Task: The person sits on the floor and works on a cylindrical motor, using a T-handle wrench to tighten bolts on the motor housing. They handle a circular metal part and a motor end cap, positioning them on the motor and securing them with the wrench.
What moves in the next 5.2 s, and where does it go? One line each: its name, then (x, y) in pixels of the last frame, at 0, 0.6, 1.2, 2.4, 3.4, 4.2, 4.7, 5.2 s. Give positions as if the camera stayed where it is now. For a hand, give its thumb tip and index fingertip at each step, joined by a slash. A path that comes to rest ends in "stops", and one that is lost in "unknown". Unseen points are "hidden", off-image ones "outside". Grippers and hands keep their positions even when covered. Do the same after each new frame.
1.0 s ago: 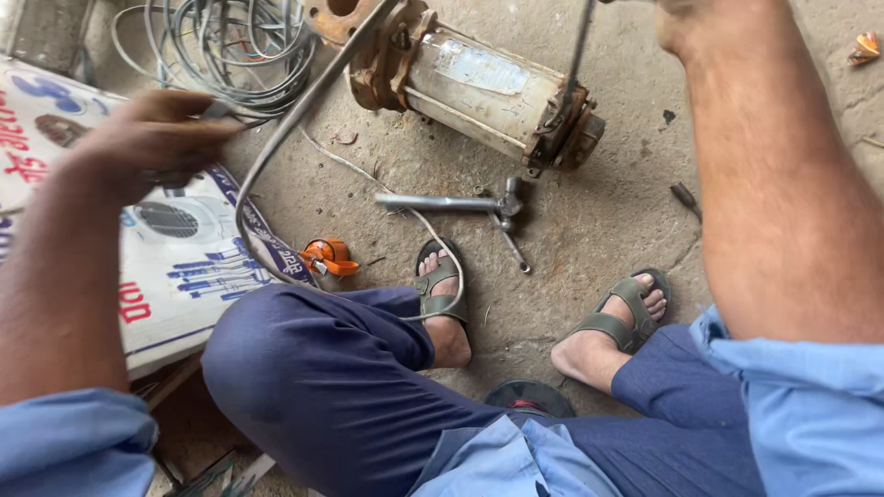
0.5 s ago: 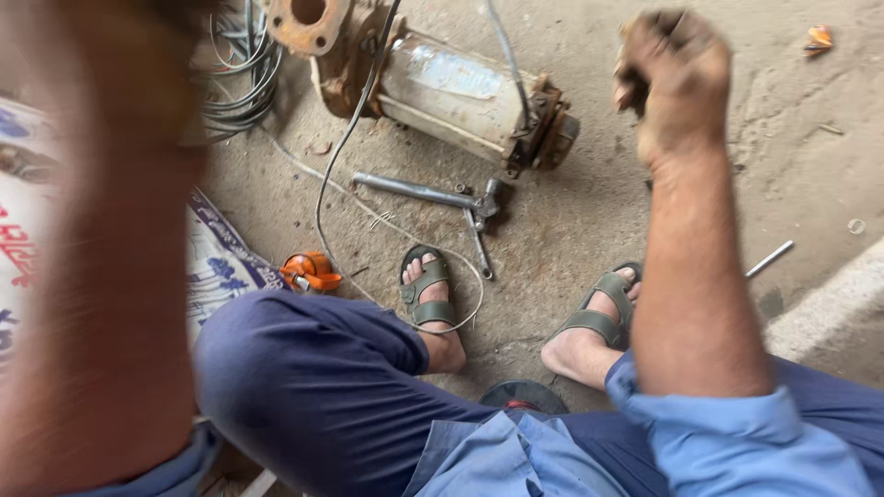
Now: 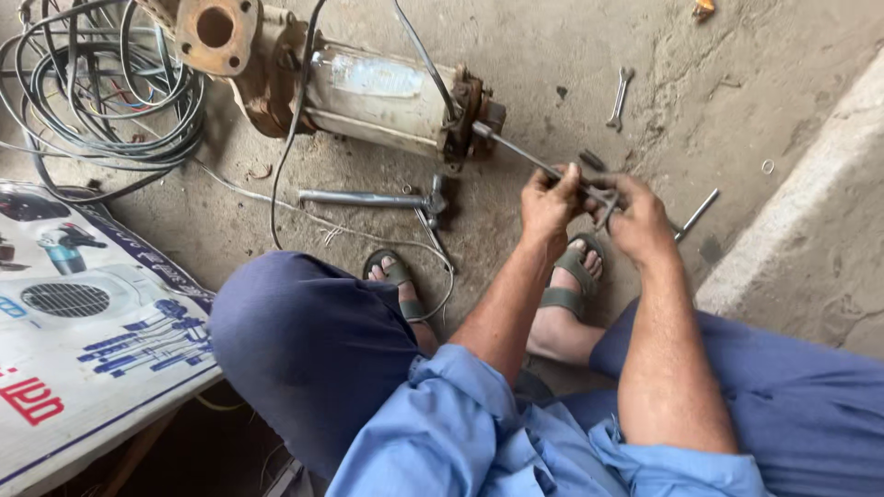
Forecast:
T-handle socket wrench: (550, 170) (583, 170) (562, 183) (550, 188) (551, 188) (545, 203) (550, 193) (555, 209)
left hand: (574, 146)/(573, 153) (529, 129)/(539, 135) (519, 140)/(534, 149) (507, 146)/(519, 159) (499, 165)/(510, 179) (497, 164)/(511, 179) (498, 166)/(511, 178) (533, 178)/(548, 191)
right hand: (588, 201)/(591, 173) (647, 200)/(641, 178) (622, 207)/(624, 190) (607, 210)/(615, 210) (621, 199)/(620, 211) (616, 201)/(613, 211) (606, 211)/(617, 201) (624, 204)/(611, 223)

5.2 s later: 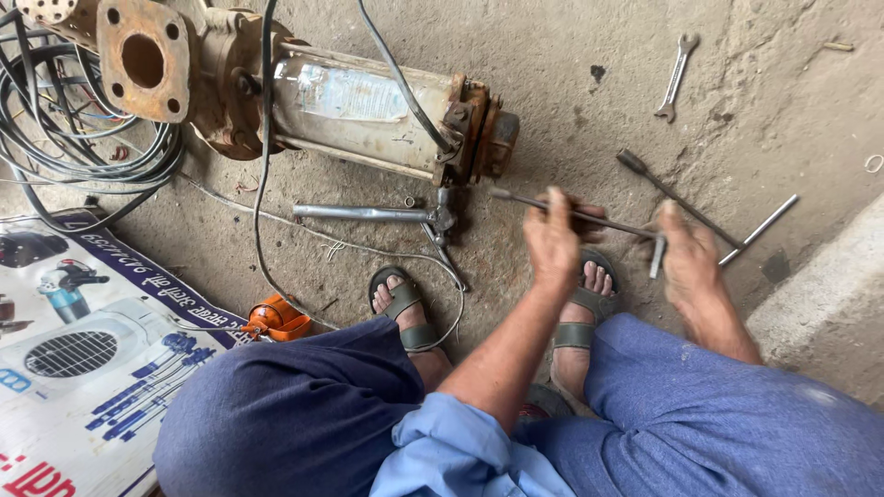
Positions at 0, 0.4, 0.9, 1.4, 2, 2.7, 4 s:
T-handle socket wrench: (583, 217) (609, 163) (612, 138) (606, 132) (607, 131) (604, 122) (610, 135)
left hand: (555, 185)/(574, 197) (575, 135)/(596, 144) (567, 115)/(591, 125) (563, 108)/(586, 119) (533, 166)/(527, 141) (542, 149)/(563, 153) (566, 110)/(584, 115)
right hand: (670, 211)/(652, 231) (681, 199)/(682, 188) (678, 184)/(678, 157) (704, 116)/(717, 93) (686, 131)/(698, 123) (690, 128)/(690, 132) (678, 152)/(678, 150)

